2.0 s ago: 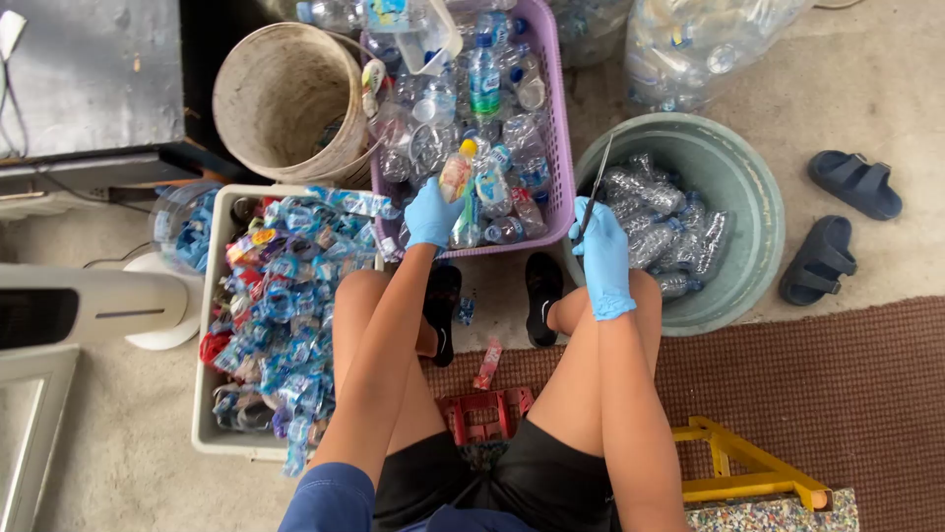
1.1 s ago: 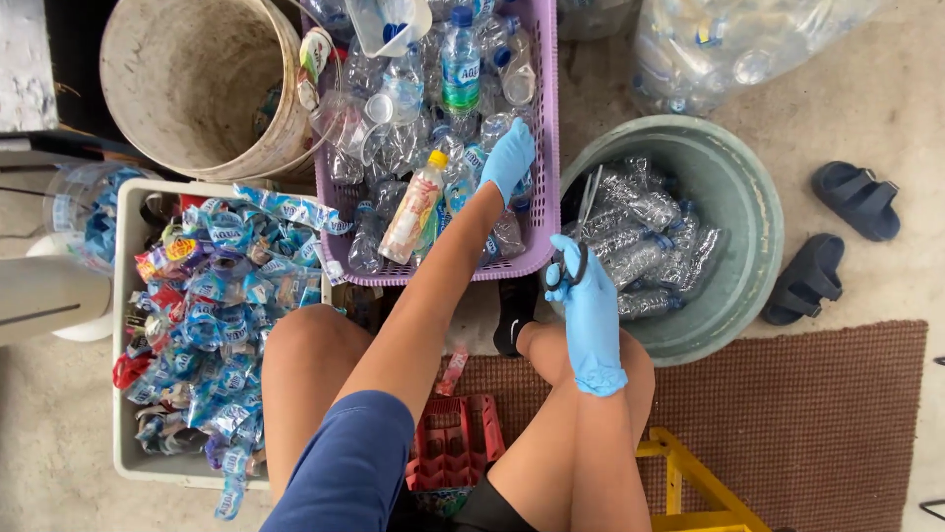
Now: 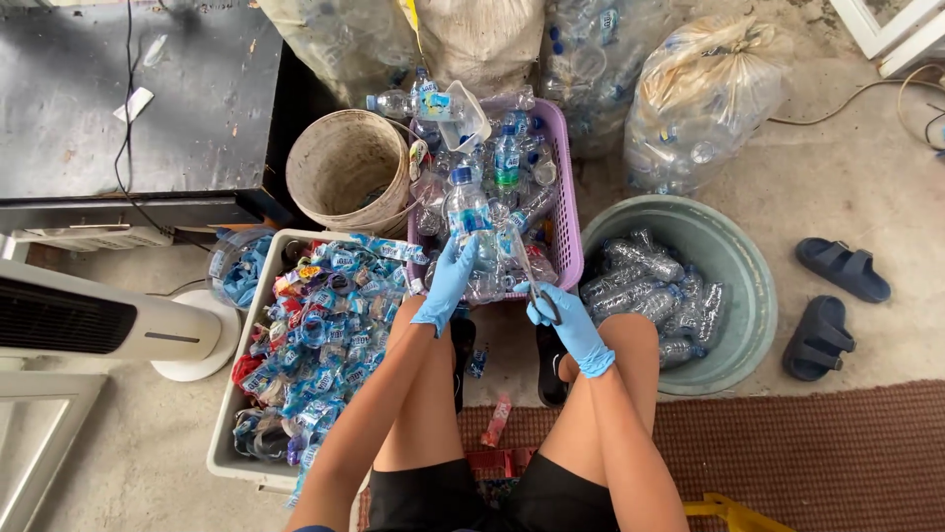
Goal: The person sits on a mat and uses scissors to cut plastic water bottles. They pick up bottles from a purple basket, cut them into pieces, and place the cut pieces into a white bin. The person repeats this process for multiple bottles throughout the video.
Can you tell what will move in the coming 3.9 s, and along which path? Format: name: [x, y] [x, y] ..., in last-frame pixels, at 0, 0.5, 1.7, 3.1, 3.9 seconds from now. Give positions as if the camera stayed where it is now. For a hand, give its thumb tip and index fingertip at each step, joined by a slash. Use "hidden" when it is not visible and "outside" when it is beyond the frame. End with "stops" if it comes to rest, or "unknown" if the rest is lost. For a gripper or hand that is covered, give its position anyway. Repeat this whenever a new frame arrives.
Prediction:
black-handled scissors: [532, 281] [510, 290] [506, 291] [515, 277] [535, 277]
clear blue-capped water bottle: [470, 222] [470, 226] [481, 232] [520, 273] [503, 255]
blue plastic bottle label: [470, 217] [468, 221] [479, 226] [521, 259] [499, 246]
left hand: [473, 242]/[467, 235] [479, 244]/[478, 241] [491, 246]/[482, 233] [518, 284]/[505, 257] [511, 261]/[488, 241]
right hand: [536, 296]/[525, 283] [516, 307]/[505, 290] [507, 303]/[502, 285] [512, 284]/[511, 290] [527, 280]/[528, 267]

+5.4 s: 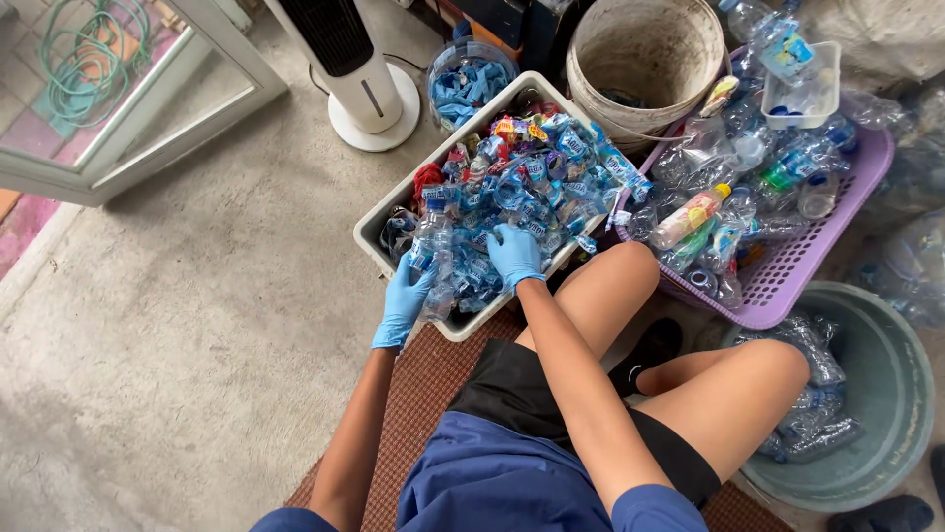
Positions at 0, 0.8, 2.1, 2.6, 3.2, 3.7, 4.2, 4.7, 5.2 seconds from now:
clear blue-capped water bottle: [433, 256] [449, 269] [414, 292] [430, 283] [454, 294] [432, 324] [423, 347] [429, 342] [552, 240]
blue plastic bottle label: [428, 251] [456, 257] [472, 248] [495, 232] hidden hidden hidden hidden hidden
left hand: [437, 263]/[420, 248] [441, 267]/[437, 239] [418, 318]/[395, 300] [434, 308]/[413, 289] [455, 314]/[439, 289] [435, 312]/[443, 312] [417, 337]/[435, 337] [423, 332]/[441, 329] [551, 242]/[540, 229]
right hand: [488, 236]/[493, 233] [451, 268]/[462, 271] [463, 254]/[479, 265] [496, 221]/[506, 226] [472, 251]/[474, 262] [473, 250]/[484, 265] [479, 181]/[483, 211] [489, 84]/[485, 134] [546, 256]/[560, 243]

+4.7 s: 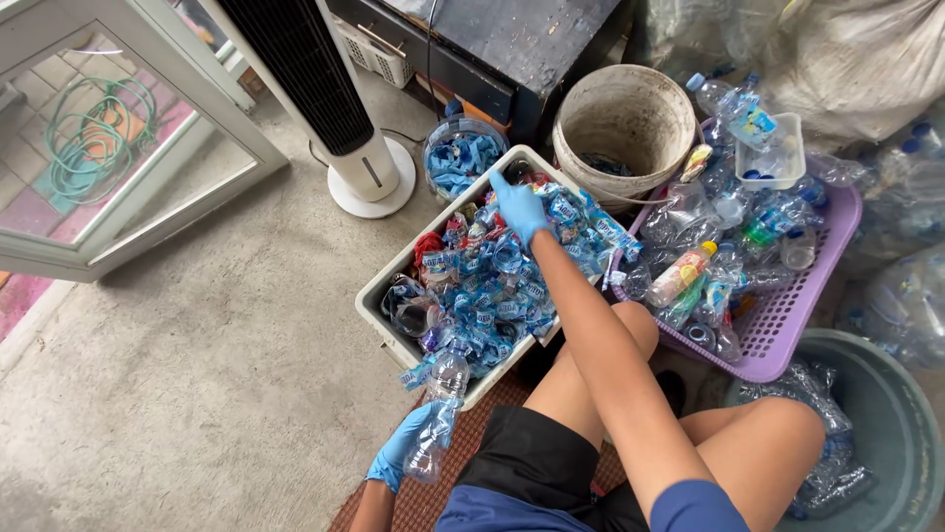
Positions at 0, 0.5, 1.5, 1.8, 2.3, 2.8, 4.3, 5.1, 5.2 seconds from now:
clear blue-capped water bottle: [437, 415] [560, 315] [876, 469] [882, 479] hidden hidden hidden hidden hidden
left hand: [430, 404]/[447, 400] [557, 315]/[545, 300] [506, 332]/[505, 333] [496, 354]/[501, 351] [505, 338]/[509, 338] [505, 332]/[513, 317] [518, 312]/[519, 311] [495, 269]/[513, 260] [498, 274]/[518, 266]
right hand: [490, 169]/[486, 212] [555, 331]/[566, 315] [883, 469]/[852, 483] [907, 410]/[892, 403] [767, 335]/[762, 330] [745, 336]/[737, 334] [729, 339]/[728, 339] [647, 286]/[640, 275] [589, 276]/[582, 260]

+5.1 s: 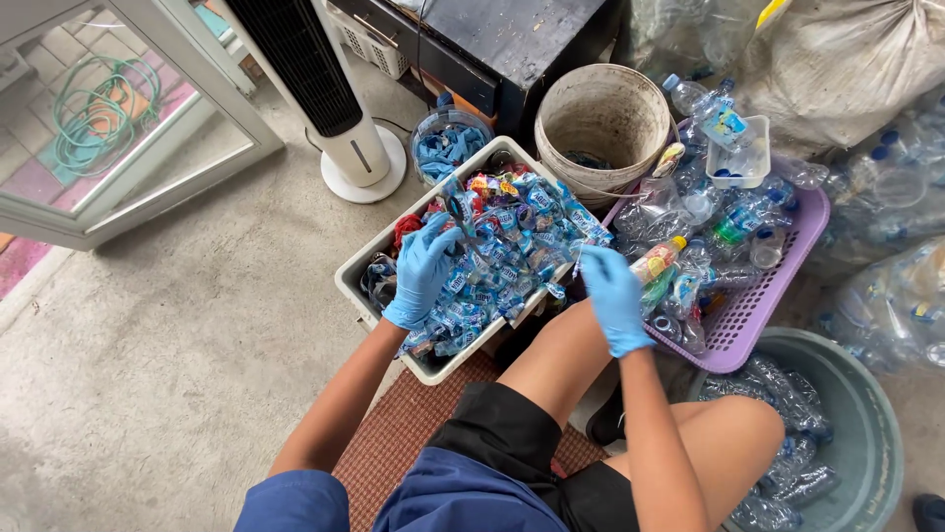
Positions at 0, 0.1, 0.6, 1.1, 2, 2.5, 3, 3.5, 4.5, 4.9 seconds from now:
black-handled scissors: [452, 225] [463, 224] [435, 216] [464, 226] [623, 302] [683, 296] [686, 276] [722, 281] [795, 292] [785, 284]
left hand: [444, 237]/[460, 228] [446, 242]/[464, 234] [419, 234]/[437, 225] [419, 237]/[441, 232] [642, 357]/[649, 356] [683, 340]/[687, 331] [697, 308]/[707, 304] [728, 288]/[695, 273] [688, 249]/[670, 220] [676, 238]/[655, 222]
right hand: [583, 257]/[579, 247] [527, 245]/[522, 229] [437, 250]/[440, 211] [463, 227]/[466, 213] [641, 277]/[641, 275] [704, 307]/[704, 303] [698, 302]/[689, 292] [710, 295]/[714, 296] [779, 293]/[777, 297] [772, 289]/[769, 292]

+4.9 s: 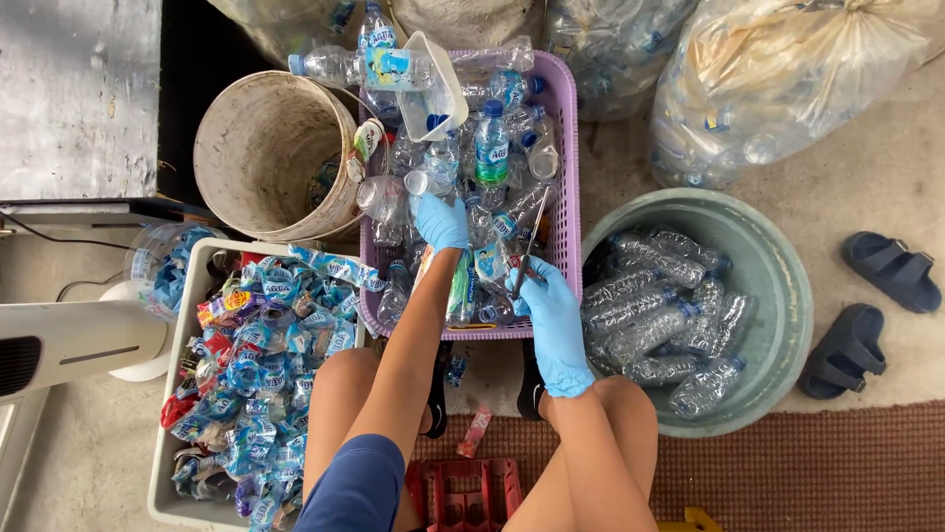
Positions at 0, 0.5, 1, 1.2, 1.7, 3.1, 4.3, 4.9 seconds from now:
black-handled scissors: [529, 248] [530, 247] [537, 248] [531, 250] [516, 261] [426, 418] [428, 407] [436, 391]
clear blue-capped water bottle: [440, 171] [446, 167] [454, 150] [455, 168] [448, 221] [403, 313] [415, 331] [419, 324]
blue plastic bottle label: [440, 168] [449, 161] [456, 148] [456, 144] [447, 209] [403, 292] [414, 308] [418, 304]
left hand: [461, 200]/[431, 198] [474, 200]/[445, 191] [469, 182]/[459, 170] [444, 167]/[462, 166] [466, 246]/[475, 234] [378, 323]/[386, 283] [408, 332]/[415, 298] [438, 334]/[418, 294]
right hand: [515, 270]/[524, 262] [516, 266]/[525, 259] [519, 268]/[531, 259] [511, 274]/[526, 257] [502, 305]/[516, 274] [423, 441]/[420, 428] [418, 430]/[421, 422] [428, 418]/[434, 398]

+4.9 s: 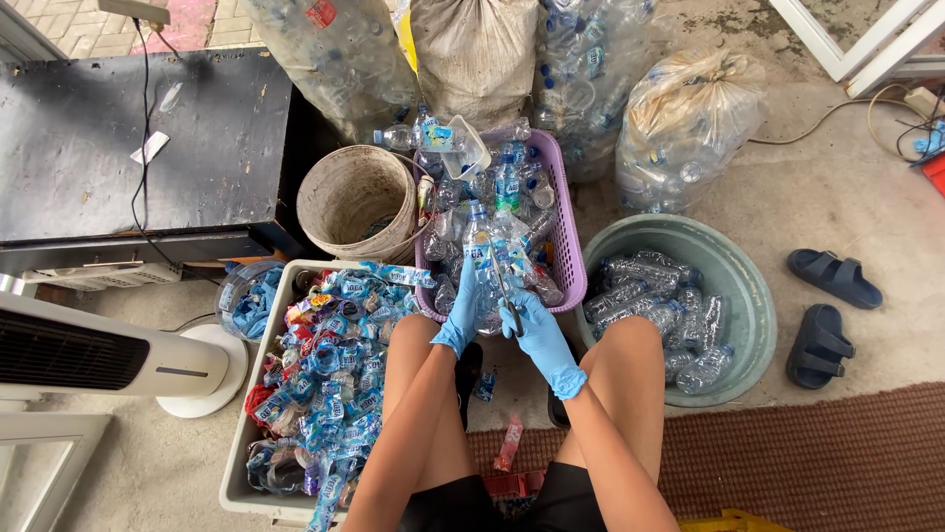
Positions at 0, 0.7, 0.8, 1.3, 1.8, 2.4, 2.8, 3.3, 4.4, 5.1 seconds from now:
black-handled scissors: [505, 293] [508, 293] [507, 293] [496, 271] [347, 331] hidden hidden hidden hidden hidden
clear blue-capped water bottle: [483, 267] [486, 269] [484, 269] [443, 272] [308, 413] [287, 474] [293, 453] [307, 472] [302, 432] [706, 288]
blue plastic bottle label: [481, 254] [483, 256] [482, 255] [435, 258] [294, 395] [273, 461] [283, 444] [288, 418] hidden hidden
left hand: [496, 278]/[479, 254] [488, 273]/[479, 254] [469, 267]/[469, 255] [415, 259]/[453, 255] [264, 413]/[305, 400] [254, 470]/[283, 457] [305, 438]/[301, 431] [311, 503]/[284, 476] [317, 425]/[313, 412] [400, 331]/[402, 324]
right hand: [501, 313]/[504, 300] [499, 309]/[504, 300] [498, 308]/[504, 296] [469, 291]/[478, 267] [359, 349]/[352, 334] [349, 395]/[353, 393] [281, 447]/[298, 433] [283, 415]/[293, 413] [339, 430]/[337, 395] [691, 321]/[688, 317]

